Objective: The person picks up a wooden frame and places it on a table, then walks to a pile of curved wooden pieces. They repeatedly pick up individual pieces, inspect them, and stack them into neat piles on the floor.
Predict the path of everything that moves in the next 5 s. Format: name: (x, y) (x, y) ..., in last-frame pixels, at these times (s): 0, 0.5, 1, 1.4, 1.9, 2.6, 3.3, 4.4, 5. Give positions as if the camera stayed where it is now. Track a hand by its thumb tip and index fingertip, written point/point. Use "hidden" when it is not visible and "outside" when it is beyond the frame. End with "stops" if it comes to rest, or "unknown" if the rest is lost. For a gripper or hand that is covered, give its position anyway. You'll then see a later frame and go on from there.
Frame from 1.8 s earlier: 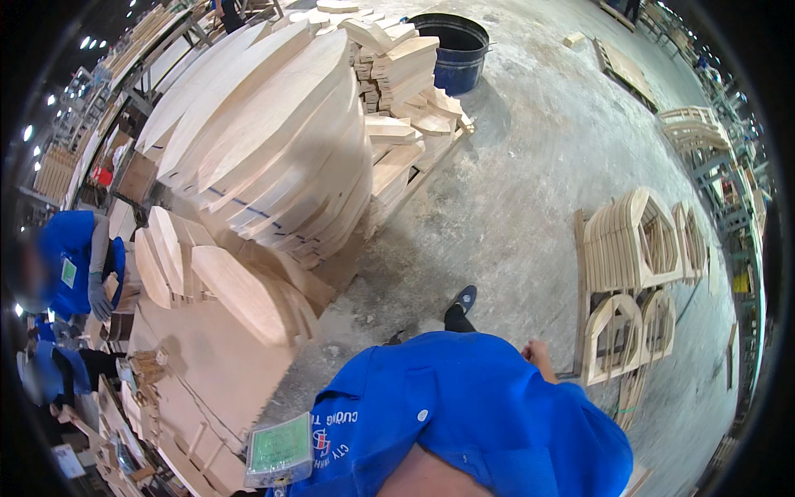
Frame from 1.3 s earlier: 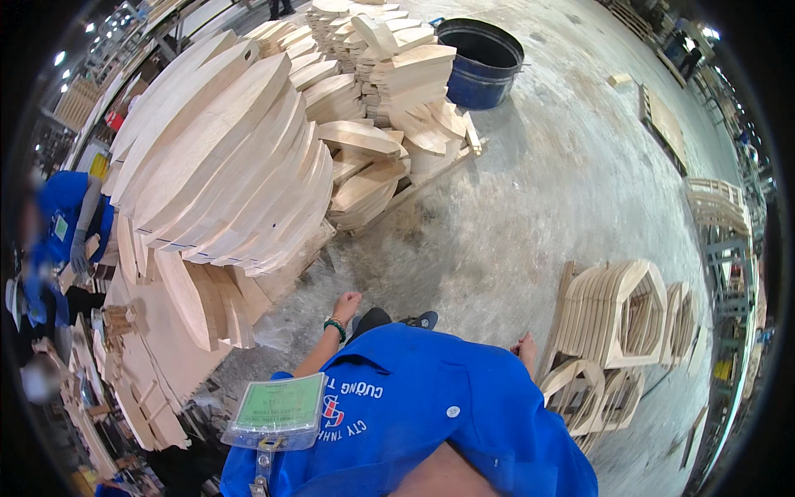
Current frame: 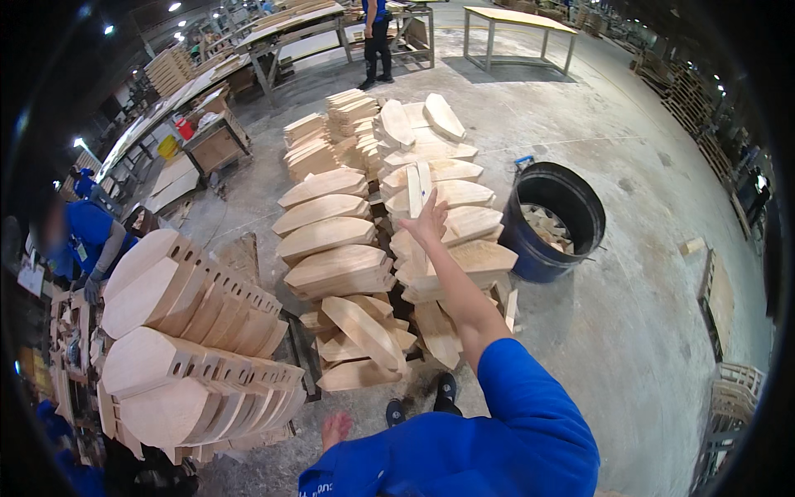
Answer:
bunch of curved wooden pieces: (420, 189) (427, 190) (446, 212) (390, 317) (356, 337) (361, 329) (361, 329) (361, 329) hidden
bunch of curved wooden pieces: (453, 226) (453, 226) (453, 226) (453, 226) (453, 226) (431, 232) (440, 235) (424, 180) (364, 323)
left hand: (338, 408)/(347, 411) (351, 437)/(356, 439) (364, 421)/(366, 421) (369, 362)/(367, 357) (364, 341)/(350, 338) (397, 325)/(380, 317) (430, 313)/(427, 309) (411, 331)/(409, 326) (355, 319)/(352, 318)
right hand: (403, 218)/(438, 188) (433, 198)/(440, 167) (445, 219)/(458, 187) (410, 313)/(412, 292) (389, 331)/(396, 322) (472, 231)/(473, 205) (463, 241)/(456, 218) (449, 190)/(452, 175) (387, 323)/(386, 316)

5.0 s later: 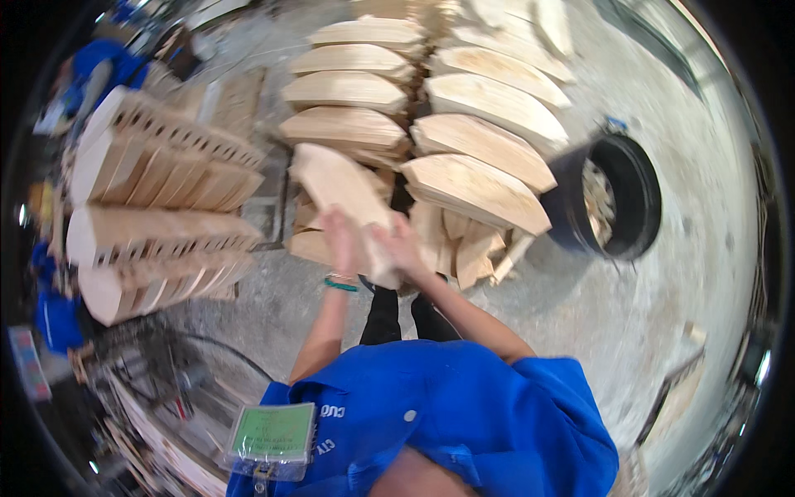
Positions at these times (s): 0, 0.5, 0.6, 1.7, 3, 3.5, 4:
bunch of curved wooden pieces: (348, 211) (333, 216) (325, 213) stops
bunch of curved wooden boards: (476, 190) (476, 190) (476, 190) (463, 203) (480, 101) (508, 61) (524, 81)
left hand: (334, 208)/(336, 202) (331, 218)/(307, 207) (363, 221)/(337, 204) (495, 227)/(491, 225) (399, 222)/(399, 205) (347, 232)/(351, 219) (354, 243)/(361, 232)
right hand: (367, 228)/(373, 216) (551, 242)/(550, 241) (554, 220)/(548, 219) (522, 221)/(505, 239) (486, 105)/(514, 62) (523, 71)/(532, 30) (535, 78)/(558, 56)

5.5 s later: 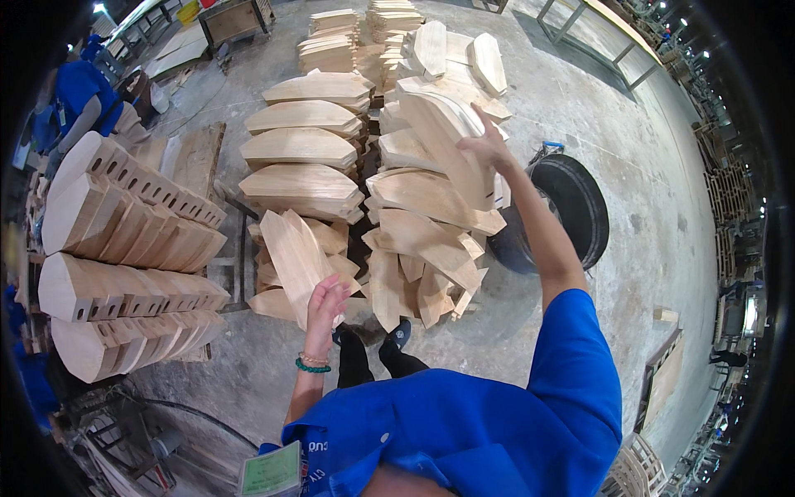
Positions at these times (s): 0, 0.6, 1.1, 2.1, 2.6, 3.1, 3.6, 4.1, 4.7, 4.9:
bunch of curved wooden boards: (450, 149) (465, 182) (428, 134) (304, 248) (287, 252) (297, 268) hidden hidden hidden hidden
curved wooden board: hidden hidden hidden (442, 142) (437, 129) (352, 189) (295, 266) (282, 273) (271, 266) (271, 266)
flat curved wooden board: hidden hidden hidden hidden hidden (428, 144) (428, 144) (400, 145) (361, 225) (373, 244)
left hand: (338, 286)/(338, 274) (420, 203)/(408, 145) (424, 180)/(411, 160) (300, 275)/(297, 270) (310, 276)/(266, 271) (281, 274)/(277, 270) (283, 262)/(274, 255) (269, 262)/(238, 259) (372, 217)/(377, 208) (396, 229)/(395, 211)
right hand: (458, 145)/(470, 101) (468, 177)/(412, 140) (424, 157)/(456, 121) (323, 305)/(330, 261) (444, 161)/(470, 119) (389, 253)/(399, 208) (401, 185)/(432, 157) (411, 193)/(442, 149) (422, 224)/(432, 177) (420, 237)/(399, 184)

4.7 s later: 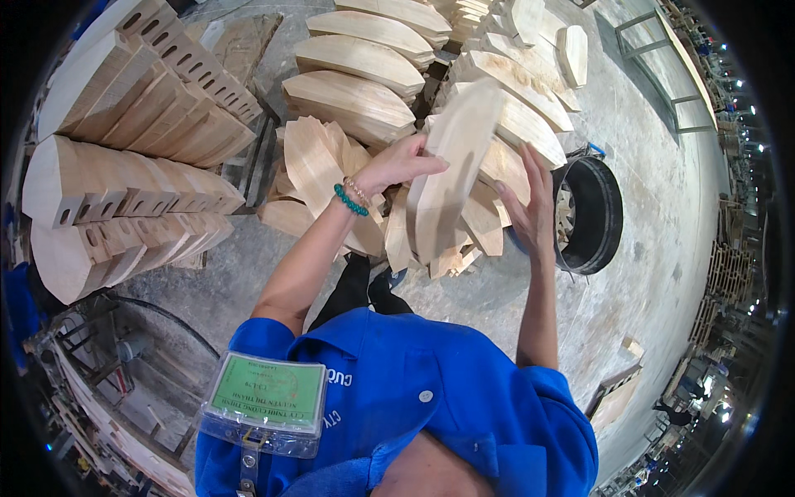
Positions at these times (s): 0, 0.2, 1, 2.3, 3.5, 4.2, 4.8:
curved wooden board: (325, 180) (325, 180) (329, 187) (287, 302) (82, 231) hidden hidden
flat curved wooden board: (455, 168) (466, 190) (387, 76) (368, 48) stops
left hand: (450, 160)/(451, 151) (469, 180)/(469, 162) (316, 175)/(312, 173) (312, 302)/(280, 288) (82, 227)/(90, 220) (81, 257)/(84, 251) (208, 295)/(209, 290)
right hand: (498, 186)/(524, 146) (491, 197)/(496, 140) (410, 61)/(408, 74) (329, 284)/(333, 283) (304, 260)/(318, 259) (313, 273)/(322, 276) (465, 243)/(483, 250)

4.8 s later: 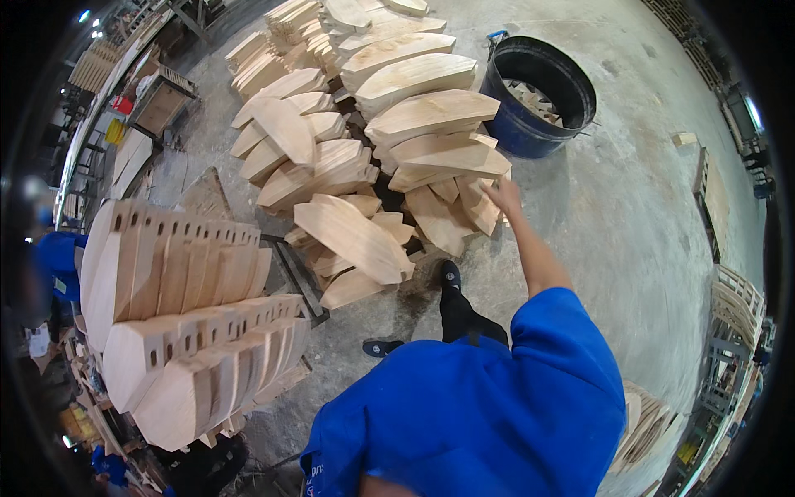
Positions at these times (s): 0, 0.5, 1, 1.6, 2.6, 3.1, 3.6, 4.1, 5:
bunch of tapered wooden boards: (450, 154) (440, 169) (446, 162) (426, 62) (439, 25) (411, 117) (350, 244) (338, 241) (346, 239)
left hand: (334, 394)/(333, 392) (374, 380)/(368, 378) (389, 360)/(382, 358) (395, 359)/(390, 358) (397, 356)/(392, 354) (388, 287)/(384, 280) (349, 231)/(332, 245) (325, 212)/(318, 225) (404, 445)/(380, 461)
right hand: (478, 184)/(497, 177) (464, 165)/(467, 176) (495, 157)/(480, 157) (442, 63)/(453, 53) (460, 52)/(474, 30) (446, 124)/(442, 114) (387, 267)/(386, 227) (369, 242)/(359, 225) (360, 239)/(348, 231)

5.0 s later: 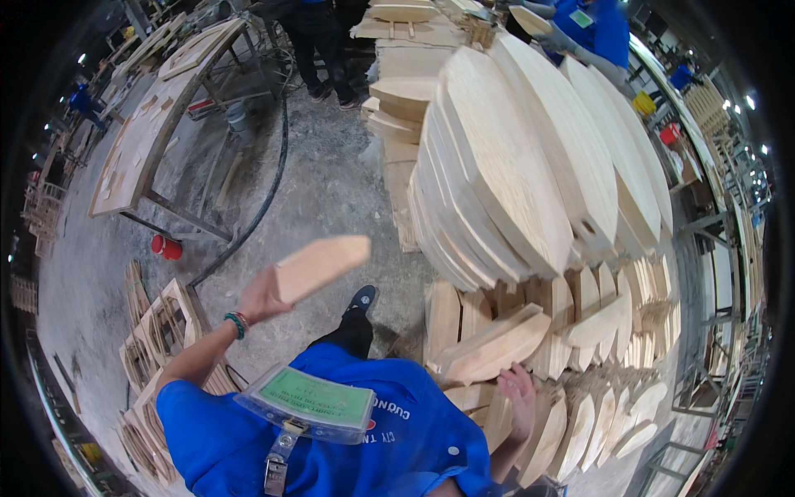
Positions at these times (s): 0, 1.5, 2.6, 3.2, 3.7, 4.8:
curved wooden piece: (319, 267) (385, 92) hidden hidden hidden hidden
bunch of curved wooden boards: (542, 433) (542, 433) (542, 433) (545, 429) (533, 430) (594, 442)
left hand: (291, 306)/(280, 269) (409, 78)/(414, 87) (397, 329)/(397, 321) (485, 435)/(485, 427) (536, 443)/(525, 439) (553, 444)/(552, 435)
right hand: (511, 381)/(515, 364) (441, 365)/(448, 365) (506, 489)/(498, 482) (540, 467)/(533, 462) (527, 464)/(522, 456) (579, 453)/(609, 454)

